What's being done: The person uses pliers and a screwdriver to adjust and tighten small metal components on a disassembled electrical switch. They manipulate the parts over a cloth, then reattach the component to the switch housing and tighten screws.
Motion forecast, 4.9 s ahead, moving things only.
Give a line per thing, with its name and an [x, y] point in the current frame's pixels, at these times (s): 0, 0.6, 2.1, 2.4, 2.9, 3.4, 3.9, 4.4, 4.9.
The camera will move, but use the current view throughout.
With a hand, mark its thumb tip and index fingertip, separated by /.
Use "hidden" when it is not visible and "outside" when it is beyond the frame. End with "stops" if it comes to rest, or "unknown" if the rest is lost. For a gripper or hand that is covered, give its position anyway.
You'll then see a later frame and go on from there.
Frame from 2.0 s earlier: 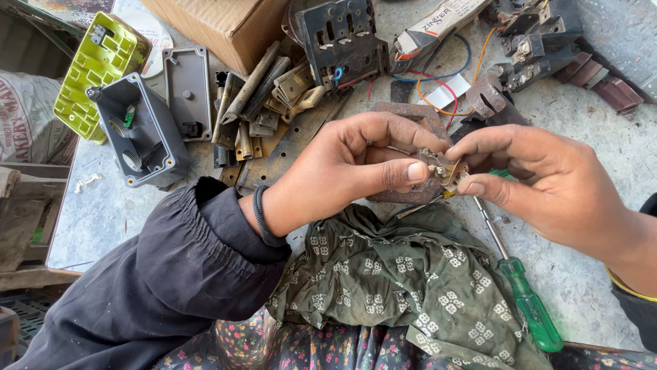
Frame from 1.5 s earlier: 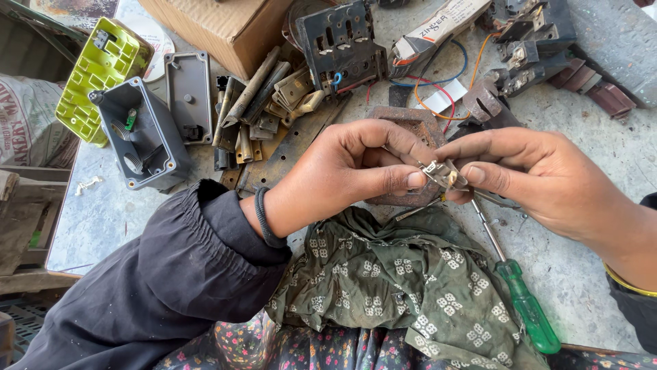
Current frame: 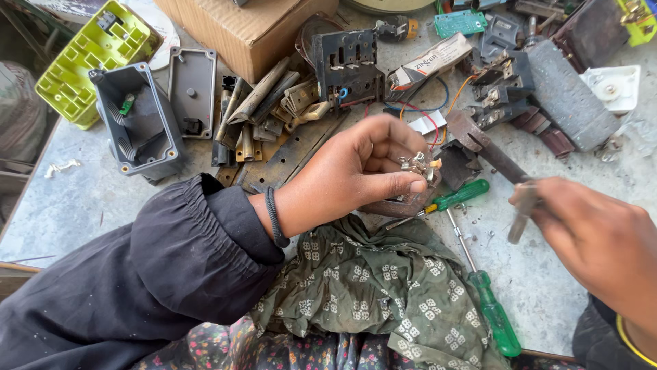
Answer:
small metal switch component: [420, 165] [430, 174] [430, 189] [426, 186] [426, 173] [433, 165] [436, 180] [414, 162] [416, 159]
metal long-nose pliers: [524, 209] [464, 195] [466, 191] [469, 190] [480, 188] [472, 184] [461, 195] [453, 188] [469, 182]
left hand: [416, 183]/[420, 151] [417, 191]/[428, 167] [426, 218]/[429, 184] [424, 210]/[424, 189] [422, 194]/[429, 163] [423, 182]/[443, 151] [423, 193]/[465, 150] [411, 178]/[441, 154] [419, 172]/[442, 151]
right hand: [528, 213]/[524, 193] [466, 210]/[472, 193] [483, 182]/[487, 159] [483, 187]/[484, 164] [466, 199]/[480, 184] [472, 209]/[476, 183] [447, 229]/[466, 182] [446, 223]/[468, 176] [477, 218]/[492, 180]

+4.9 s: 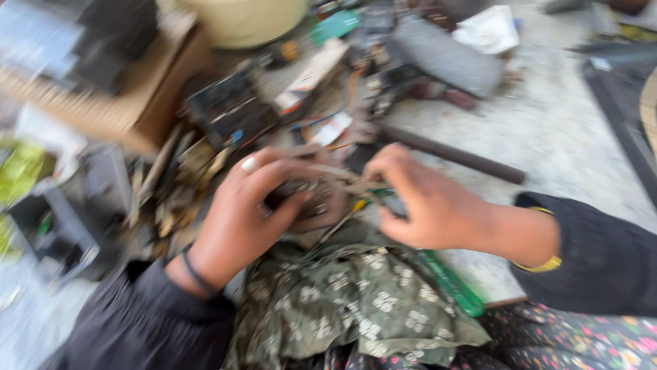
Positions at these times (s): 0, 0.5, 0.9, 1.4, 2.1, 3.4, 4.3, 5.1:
small metal switch component: [299, 188] [308, 182] [314, 179] [308, 177] [300, 175] [276, 155] [244, 130] [248, 196]
metal long-nose pliers: [359, 186] [365, 182] [363, 189] [356, 185] [350, 172] [354, 118] [371, 106] [349, 214]
left hand: [305, 198]/[310, 174] [307, 191]/[313, 167] [299, 193]/[309, 175] [294, 191]/[298, 176] [294, 189]/[298, 175] [266, 163]/[262, 148] [234, 140]/[231, 123] [227, 236]/[231, 216]
right hand: [384, 212]/[372, 177] [399, 204]/[390, 178] [396, 213]/[383, 177] [391, 222]/[373, 177] [381, 190]/[369, 169] [376, 131]/[375, 104] [387, 119]/[396, 106] [374, 248]/[353, 208]

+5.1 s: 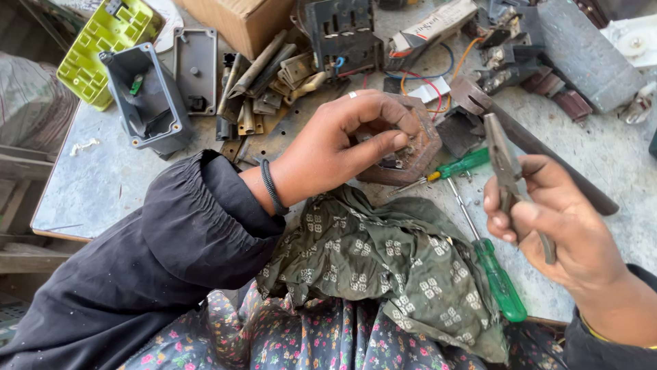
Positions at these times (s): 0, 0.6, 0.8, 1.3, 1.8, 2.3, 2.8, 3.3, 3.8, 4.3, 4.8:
small metal switch component: [434, 114] [431, 174] [440, 201] [448, 196] [457, 195] [473, 195] [498, 203] [504, 218] [499, 150] [477, 154] [472, 152]
metal long-nose pliers: [506, 170] [484, 170] [458, 182] [470, 184] [483, 181] [498, 185] [523, 185] [526, 209] [519, 191] [508, 190] [505, 176]
green patterned cloth: [385, 262] [385, 262] [385, 262] [404, 272] [404, 233] [437, 268] [453, 268] [444, 286] [452, 256] [439, 259] [439, 262]
left hand: [399, 146]/[409, 128] [413, 164]/[417, 161] [429, 200]/[441, 186] [344, 239]/[342, 223] [380, 130]/[388, 113] [467, 206]/[489, 175] [484, 206]/[509, 169] [492, 229]/[506, 192] [487, 171]/[503, 122] [470, 180]/[483, 125] [461, 181]/[492, 131]
right hand: [526, 209]/[508, 166] [464, 214]/[452, 169] [452, 212]/[442, 195] [463, 213]/[456, 203] [472, 209]/[466, 199] [487, 212]/[477, 197] [509, 208]/[506, 200] [512, 221]/[529, 202] [524, 215]/[532, 182] [519, 202]/[540, 183] [532, 193]/[530, 173]

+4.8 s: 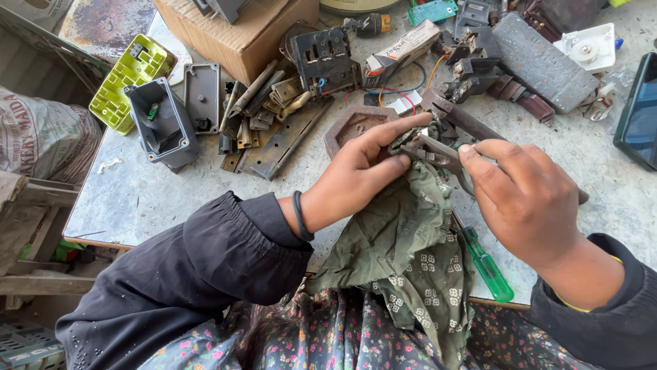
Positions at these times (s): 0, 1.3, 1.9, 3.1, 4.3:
small metal switch component: [413, 138] [425, 144] [416, 147] [428, 146] [431, 163]
metal long-nose pliers: [448, 157] [449, 158] [455, 155] [456, 161] [467, 171]
green patterned cloth: [406, 245] [415, 247] [420, 240] [426, 241] [431, 263]
left hand: [407, 164]/[428, 118] [424, 183]/[440, 126] [423, 174]/[438, 136] [423, 172]/[443, 128] [430, 189]/[443, 183]
right hand: [476, 171]/[464, 151] [463, 174]/[459, 136] [482, 152]/[476, 123] [459, 182]/[456, 161] [480, 168]/[479, 144]

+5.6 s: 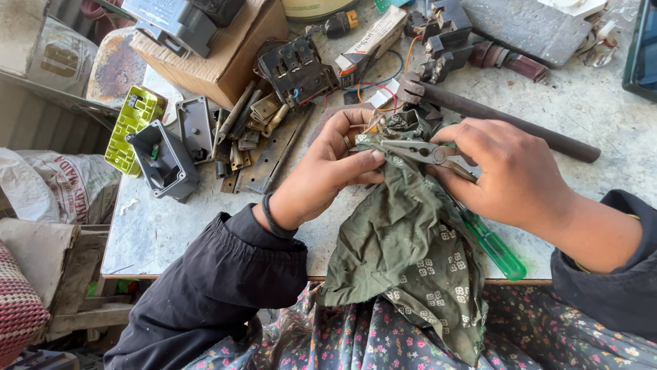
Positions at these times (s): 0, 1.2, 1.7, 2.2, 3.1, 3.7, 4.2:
small metal switch component: [374, 127] hidden hidden hidden [393, 154] [386, 151] [383, 146]
metal long-nose pliers: [429, 153] [413, 139] [422, 137] [428, 133] [417, 163] [423, 161] [428, 159]
green patterned cloth: [409, 238] [407, 233] [405, 234] [406, 233] [404, 233] [402, 228] [403, 222]
left hand: [376, 155]/[379, 120] [370, 142]/[375, 110] [383, 152]/[384, 117] [380, 168]/[367, 126] [377, 190]/[398, 153] [385, 195]/[398, 143] [389, 184]/[393, 130]
right hand: [441, 168]/[440, 139] [438, 185]/[427, 118] [440, 169]/[440, 118] [442, 171]/[448, 121] [448, 167]/[430, 140] [445, 152]/[426, 113] [451, 154]/[437, 108]

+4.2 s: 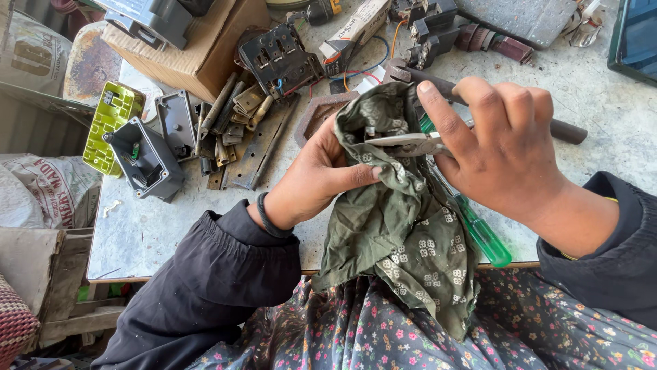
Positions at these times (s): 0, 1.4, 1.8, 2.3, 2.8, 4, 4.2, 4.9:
small metal switch component: [371, 133] [364, 149] [366, 141] [369, 126] hidden hidden hidden hidden
left hand: [379, 173]/[381, 116] [380, 179]/[387, 128] [378, 173]/[389, 142] [370, 165]/[389, 143] [373, 175]/[389, 147] [369, 167]/[380, 132] stops
right hand: [442, 137]/[425, 90] [443, 144]/[428, 125] [450, 136]/[427, 108] [444, 137]/[445, 115] [432, 162]/[431, 134] [417, 170]/[429, 154] [431, 158]/[433, 126] [435, 158]/[434, 115]

